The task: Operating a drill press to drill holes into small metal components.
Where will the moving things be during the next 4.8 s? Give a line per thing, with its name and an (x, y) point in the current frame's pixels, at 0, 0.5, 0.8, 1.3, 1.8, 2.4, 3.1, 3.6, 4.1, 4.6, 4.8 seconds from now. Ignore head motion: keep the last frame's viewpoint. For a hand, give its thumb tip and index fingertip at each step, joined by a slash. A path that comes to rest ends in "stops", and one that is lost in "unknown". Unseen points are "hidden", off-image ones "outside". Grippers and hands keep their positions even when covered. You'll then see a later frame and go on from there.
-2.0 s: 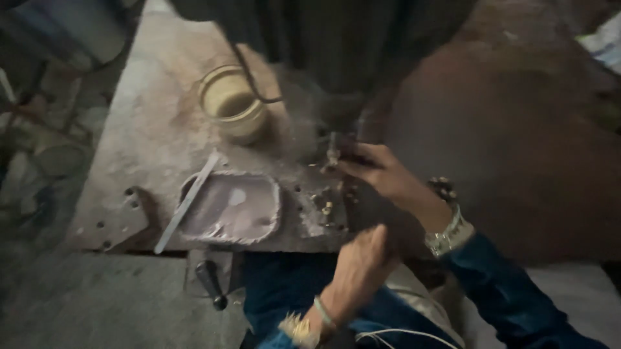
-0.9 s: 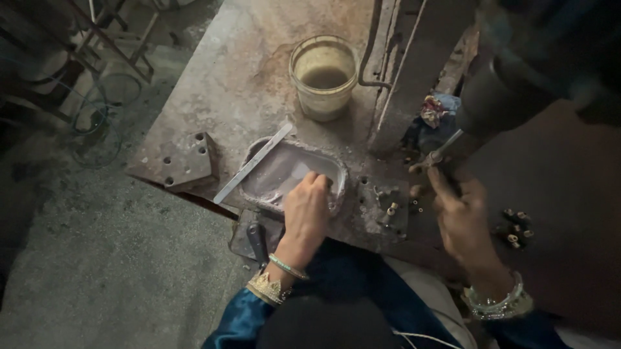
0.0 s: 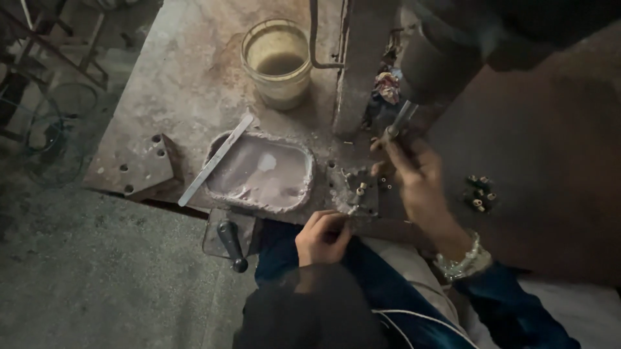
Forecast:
dark metal holding jig: (405, 149) (405, 148) (403, 149) (398, 156) (391, 176) (368, 183) (396, 156) (397, 132) (400, 123) (406, 123) (406, 124)
small brass valve body: (390, 134) (391, 130) (389, 134) (386, 138) (374, 166) (286, 42) hidden hidden hidden hidden hidden
small brass valve body: (361, 191) (361, 191) (361, 191) (361, 191) (361, 191) (370, 171) (383, 144) (374, 134) (377, 129) (385, 127) (384, 127)
left hand: (348, 223)/(344, 214) (351, 192)/(348, 181) (348, 181)/(354, 163) (338, 195)/(330, 176) (348, 169)/(361, 148) (297, 113)/(297, 101) (384, 151)/(374, 136) (426, 238)/(433, 227) (433, 194)/(445, 182) (400, 190)/(402, 172) (410, 210)/(414, 199)
right hand: (389, 147)/(381, 140) (391, 144)/(382, 137) (391, 146)/(383, 138) (388, 147)/(376, 141) (381, 183)/(373, 168) (392, 201)/(368, 184) (384, 162)/(378, 150) (383, 144)/(374, 140) (401, 139)/(391, 127) (398, 137)/(382, 126) (398, 140)/(385, 130)

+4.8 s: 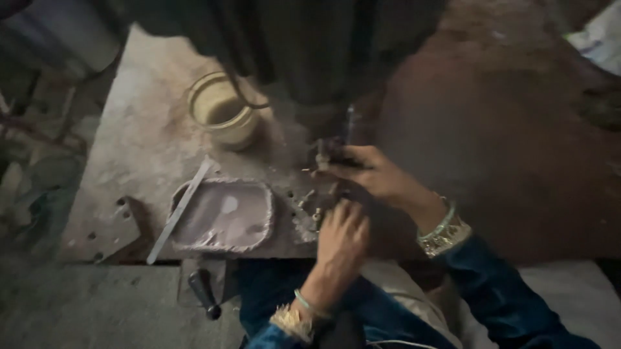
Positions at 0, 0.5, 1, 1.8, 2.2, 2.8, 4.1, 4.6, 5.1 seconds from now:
dark metal holding jig: (336, 155) (343, 176) (340, 178) (335, 178) (342, 171) (335, 178) (338, 181) (338, 231) (341, 195)
small brass valve body: (317, 215) (317, 215) (317, 215) (317, 215) (317, 215) (317, 215) hidden (314, 226) (325, 189)
left hand: (363, 232)/(365, 220) (245, 234)/(248, 221) (251, 223)/(252, 216) (309, 249)/(304, 236) (298, 212)/(291, 195) (287, 229)/(280, 208) (284, 190)/(272, 165) (294, 229)/(296, 217) (316, 214)/(310, 190)
right hand: (331, 170)/(319, 163) (329, 173)/(322, 166) (326, 177)/(318, 172) (325, 172)/(316, 166) (333, 180)/(326, 168) (323, 177)/(314, 173) (327, 183)/(320, 173) (337, 244)/(333, 229) (344, 212)/(336, 188)

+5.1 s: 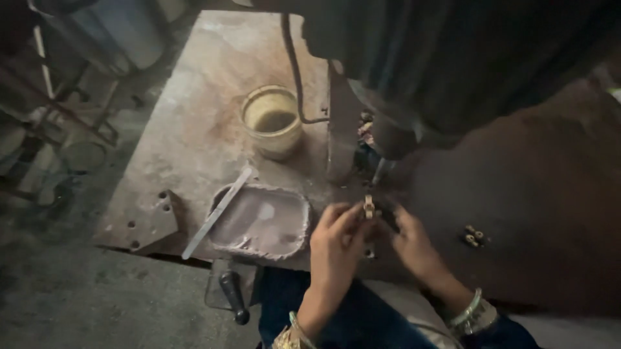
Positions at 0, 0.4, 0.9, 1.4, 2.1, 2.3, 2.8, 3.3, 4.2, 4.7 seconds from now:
dark metal holding jig: (384, 214) (384, 194) (375, 181) (363, 177) (358, 174) (368, 167) (368, 162) (366, 171) (367, 165) (363, 165)
small brass valve body: (369, 207) (372, 184) (358, 184) (363, 179) (368, 174) (380, 170) (381, 179) (379, 180) (376, 182) (372, 181)
left hand: (370, 229)/(366, 205) (374, 204)/(369, 182) (394, 273)/(404, 254) (420, 244)/(418, 238) (389, 236)/(386, 220) (363, 262)/(355, 254) (292, 237)/(296, 227) (298, 240)/(301, 233) (340, 257)/(332, 246) (345, 228)/(341, 216)
right hand: (385, 231)/(379, 207) (378, 196)/(372, 185) (373, 187)/(364, 179) (348, 191)/(354, 172) (352, 190)/(356, 186) (353, 170)/(356, 176) (359, 163)/(366, 175) (360, 167)/(365, 175) (354, 166)/(363, 175) (346, 167)/(353, 178)

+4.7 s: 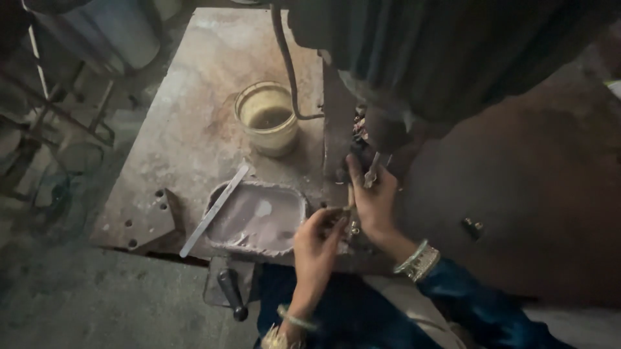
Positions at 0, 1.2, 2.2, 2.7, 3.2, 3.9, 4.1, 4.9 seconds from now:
dark metal holding jig: (362, 162) (360, 196) (360, 184) (368, 170) (356, 170) (360, 171) (369, 164) (363, 163)
small brass valve body: (371, 178) (368, 209) (260, 117) stops
small brass valve body: (355, 228) hidden (370, 198) (374, 176) (353, 177) (366, 167) (376, 172) (385, 179)
small brass valve body: (472, 228) (472, 228) (472, 228) (472, 228) (472, 228) (472, 228) (361, 232) (353, 234)
left hand: (345, 226)/(341, 214) (354, 222)/(346, 202) (385, 205)/(367, 178) (393, 274)/(402, 246) (438, 239)/(445, 231) (402, 235)/(401, 223) (388, 276)/(381, 251) (291, 228)/(291, 220)
right hand: (345, 164)/(352, 175) (358, 217)/(363, 199) (357, 211)/(364, 194) (359, 176)/(373, 184) (342, 179)/(354, 183) (351, 183)/(374, 187) (354, 172)/(360, 174) (356, 169)/(367, 185)

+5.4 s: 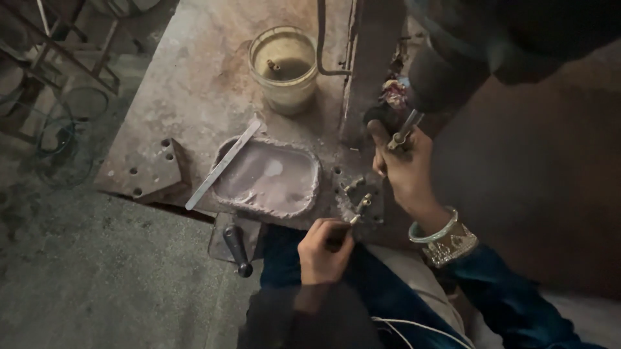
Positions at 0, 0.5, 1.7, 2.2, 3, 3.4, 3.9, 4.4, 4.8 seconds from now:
dark metal holding jig: (383, 122) (384, 121) (383, 122) (380, 148) (367, 196) (374, 171) (384, 136) (381, 132) (383, 124)
small brass valve body: (398, 142) (398, 140) (394, 146) (391, 160) (280, 56) hidden hidden hidden hidden
small brass valve body: (365, 203) (365, 203) (365, 203) hidden hidden (393, 178) (398, 137) stops
left hand: (350, 233)/(345, 224) (350, 205)/(349, 188) (346, 215)/(339, 195) (375, 174)/(390, 150) (300, 140)/(304, 128) (402, 193)/(394, 163) (356, 209)/(348, 179) (360, 213)/(362, 181) (361, 209)/(363, 181)
right hand: (371, 128)/(380, 136) (372, 128)/(387, 147) (372, 130)/(379, 150) (377, 164)/(375, 165) (380, 210)/(367, 194) (375, 194)/(379, 176) (373, 145)/(387, 156) (369, 134)/(373, 146) (374, 127)/(388, 144)

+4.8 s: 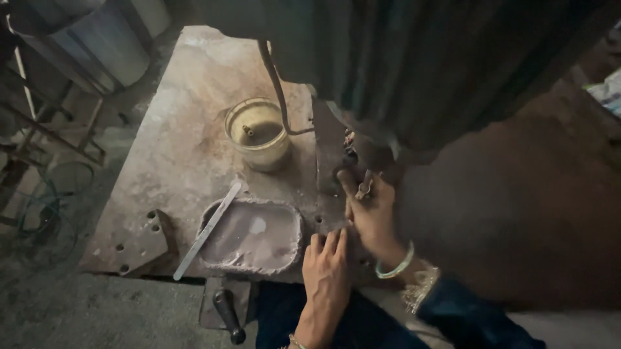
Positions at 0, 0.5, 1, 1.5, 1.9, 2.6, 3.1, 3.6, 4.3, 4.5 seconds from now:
dark metal holding jig: (350, 175) (351, 176) (349, 189) (354, 174) (351, 182) (350, 182) (354, 226) (401, 233) (423, 242) (414, 252)
small brass valve body: (365, 189) (366, 187) (368, 187) (368, 188) (365, 191) (366, 188) (365, 225) (258, 133) stops
black switch lever: (228, 315) (228, 315) (228, 315) (228, 315) (228, 315) (228, 315) (228, 315) (222, 310) (215, 305) (219, 304)
left hand: (345, 256)/(342, 229) (342, 266)/(341, 228) (343, 259)/(345, 231) (339, 258)/(332, 239) (339, 264)/(332, 244) (327, 223)/(314, 194) (356, 242)/(350, 231) (255, 141)/(240, 125) (243, 303)/(215, 299) (242, 299)/(214, 303)
right hand: (343, 179)/(358, 192) (341, 179)/(355, 196) (341, 195)/(344, 197) (345, 176)/(357, 199) (338, 188)/(346, 199) (341, 193)/(352, 198) (354, 235)/(356, 217) (377, 258)/(390, 235) (401, 265)/(406, 235) (397, 274)/(404, 236)

